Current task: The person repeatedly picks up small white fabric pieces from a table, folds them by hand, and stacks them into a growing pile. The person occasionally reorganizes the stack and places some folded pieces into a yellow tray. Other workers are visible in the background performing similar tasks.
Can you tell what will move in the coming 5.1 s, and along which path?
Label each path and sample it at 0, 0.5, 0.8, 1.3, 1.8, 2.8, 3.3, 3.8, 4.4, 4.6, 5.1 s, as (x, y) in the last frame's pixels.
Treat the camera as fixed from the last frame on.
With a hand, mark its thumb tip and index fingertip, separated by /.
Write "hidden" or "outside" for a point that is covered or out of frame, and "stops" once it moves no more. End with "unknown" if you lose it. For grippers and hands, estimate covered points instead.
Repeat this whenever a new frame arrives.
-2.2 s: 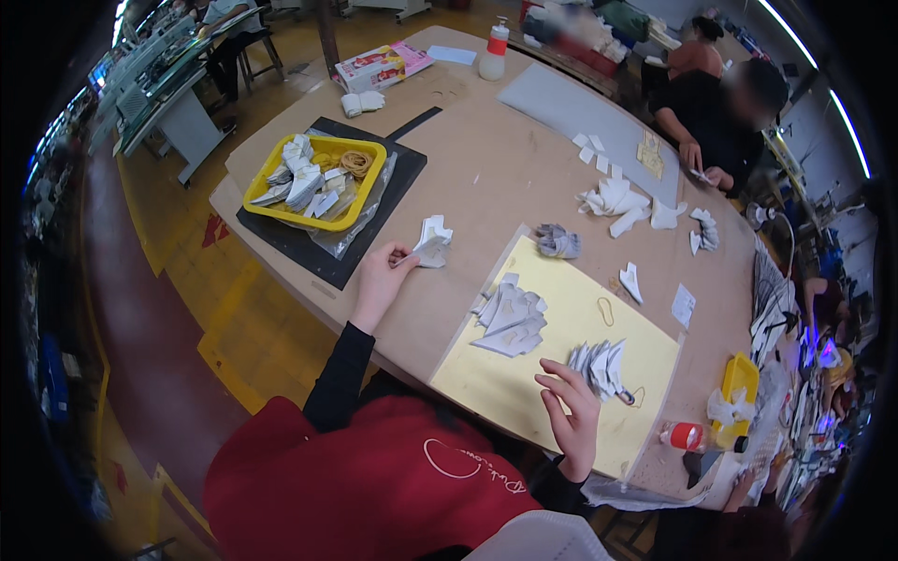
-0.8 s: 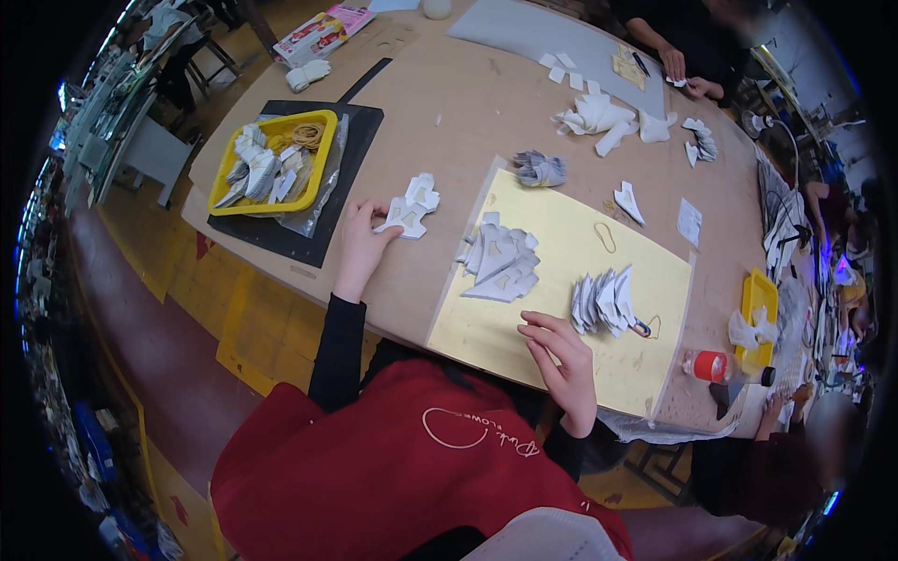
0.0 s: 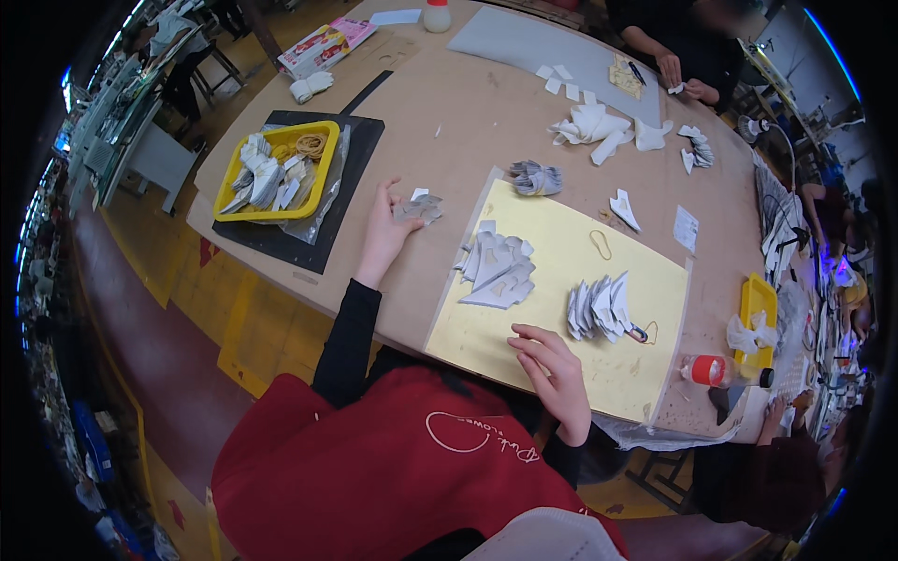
small stack of white fabric pieces: (418, 209) (409, 222) (415, 207) (413, 254) (408, 253) (403, 270) (395, 271) (395, 270) (401, 268) (400, 273) (403, 264)
left hand: (423, 221)/(405, 187) (414, 241)/(406, 220) (424, 223)/(410, 198) (418, 263)/(407, 239) (416, 265)/(404, 248) (409, 272)/(403, 259) (406, 274)/(404, 264) (406, 274)/(403, 263) (405, 273)/(403, 255) (409, 277)/(413, 261) (405, 264)/(413, 251)
right hand: (522, 358)/(513, 342) (476, 367)/(464, 352) (490, 367)/(478, 351) (474, 370)/(461, 355) (427, 325)/(452, 274) (401, 315)/(428, 260) (392, 322)/(401, 270) (394, 320)/(399, 269) (396, 312)/(430, 260) (392, 320)/(411, 266) (400, 311)/(417, 263)

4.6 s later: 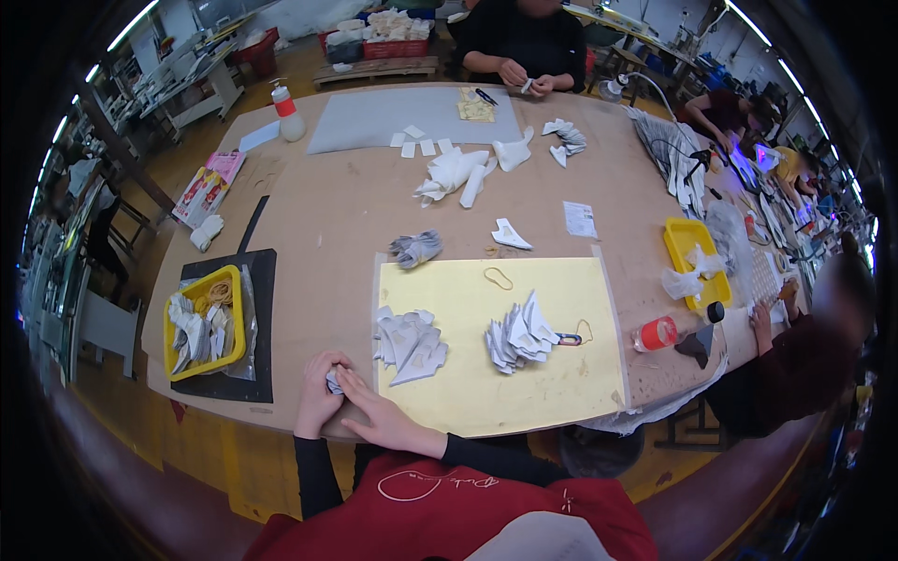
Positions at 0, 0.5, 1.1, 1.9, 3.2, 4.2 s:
small stack of white fabric pieces: (335, 379) (335, 370) (340, 366) (339, 370) (366, 384) (431, 381)
left hand: (345, 379)/(342, 364) (339, 368)/(339, 355) (346, 368)/(342, 353) (343, 371)/(339, 361) (368, 395)/(372, 360) (436, 383)/(441, 366)

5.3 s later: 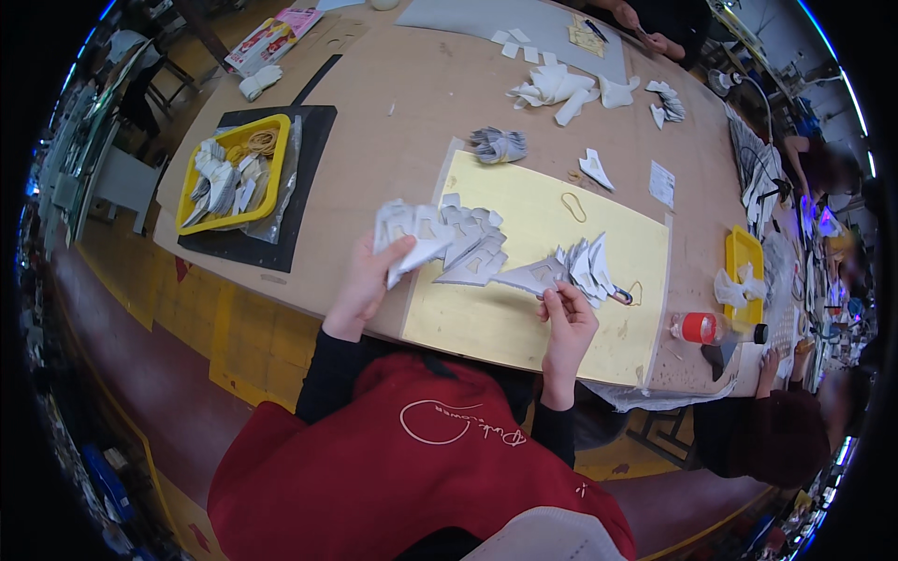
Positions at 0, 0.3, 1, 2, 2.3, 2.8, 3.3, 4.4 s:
small stack of white fabric pieces: (411, 236) (392, 236) (464, 272) (486, 288) (473, 266) (434, 241) (469, 273) (419, 234)
left hand: (410, 237)/(412, 223) (388, 243)/(393, 222) (462, 273)/(473, 241) (482, 288)/(486, 260) (466, 266)/(480, 244) (429, 247)/(433, 220) (453, 264)/(465, 242) (414, 239)/(416, 213)
right hand: (547, 292)/(551, 280) (526, 289)/(528, 275) (550, 286)/(558, 271) (537, 299)/(539, 283) (544, 287)/(544, 275) (535, 290)/(534, 278) (507, 285)/(510, 284) (625, 295)/(615, 291)

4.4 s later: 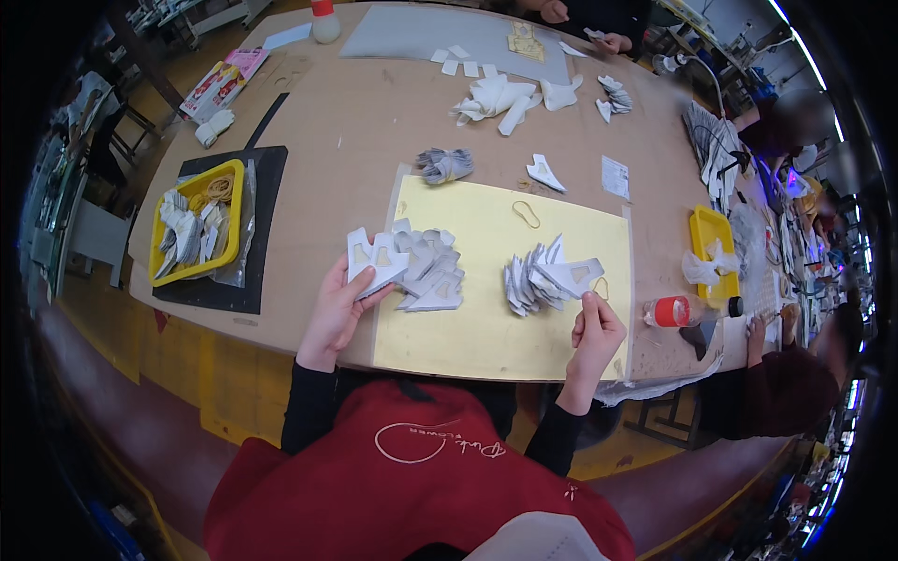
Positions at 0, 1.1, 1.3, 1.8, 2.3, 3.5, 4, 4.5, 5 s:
small stack of white fabric pieces: (376, 262) (398, 270) (389, 267) (365, 264) (397, 275) (424, 290) (404, 288) hidden hidden
left hand: (371, 268)/(372, 242) (375, 261)/(395, 250) (364, 262)/(381, 250) (349, 260)/(364, 246) (380, 270)/(395, 256) (410, 288)/(428, 273) (399, 298)/(413, 272) (393, 280)/(396, 255) (428, 315)/(420, 272)
right hand: (588, 293)/(579, 291) (488, 303)/(480, 304) (499, 297)/(490, 297) (449, 314)/(462, 296) (468, 302)/(468, 297) (468, 306)/(468, 299) (460, 314)/(462, 299) (571, 279)/(580, 277) (441, 306)/(463, 260)

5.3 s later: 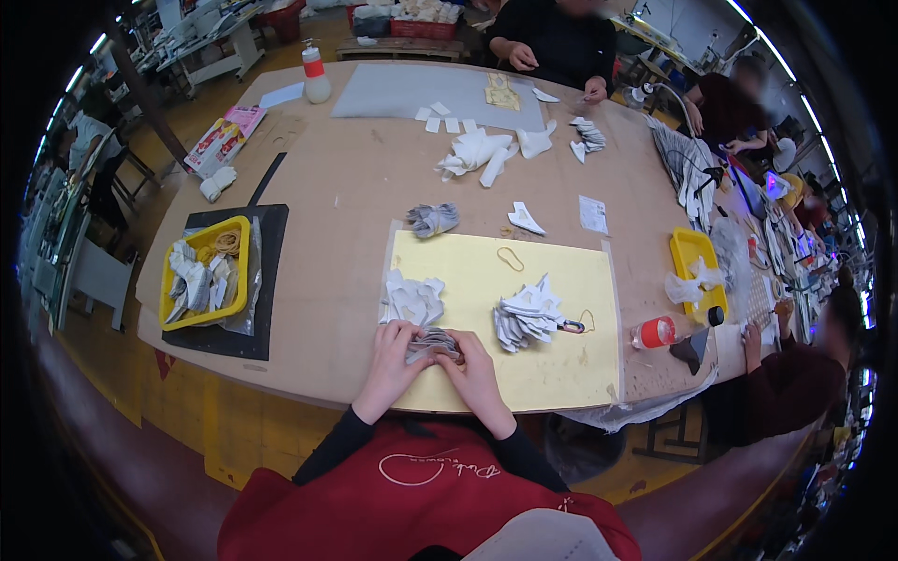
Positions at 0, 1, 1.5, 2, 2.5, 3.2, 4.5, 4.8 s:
pile of grey-white fabric pieces: (429, 341) (425, 346) (415, 339) (377, 309) (406, 294) (426, 354) (417, 362) (409, 357)
left hand: (428, 360)/(421, 335) (424, 364)/(428, 338) (415, 354)/(414, 333) (384, 314)/(380, 296) (410, 299)/(397, 281) (426, 371)/(423, 323) (416, 376)/(417, 339) (414, 363)/(409, 336)
right hand: (439, 360)/(449, 329) (407, 379)/(433, 327) (434, 353)/(456, 308) (454, 330)/(457, 303) (438, 341)/(444, 307) (426, 361)/(439, 318) (435, 298)/(444, 271) (403, 303)/(401, 280)

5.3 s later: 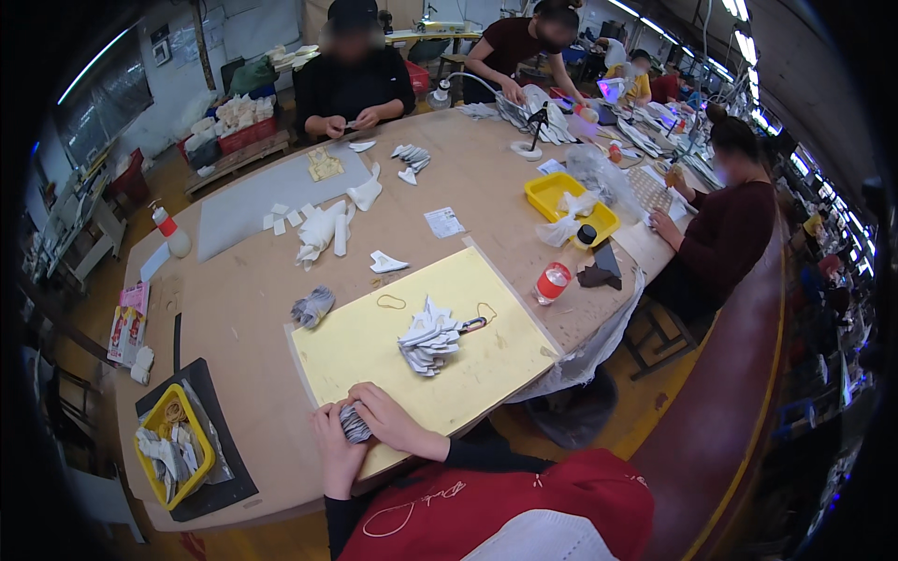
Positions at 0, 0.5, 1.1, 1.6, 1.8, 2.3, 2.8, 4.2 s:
left hand: (368, 433)/(340, 404) (367, 418)/(338, 391) (374, 424)/(340, 385) (370, 426)/(330, 388) (370, 427)/(328, 388) (369, 427)/(333, 391) (373, 427)/(335, 391) (368, 423)/(329, 380)
right hand: (354, 410)/(350, 403) (354, 414)/(350, 378) (358, 419)/(363, 370) (361, 413)/(368, 364) (357, 425)/(354, 375) (358, 417)/(360, 367) (358, 420)/(360, 369) (359, 442)/(335, 399)

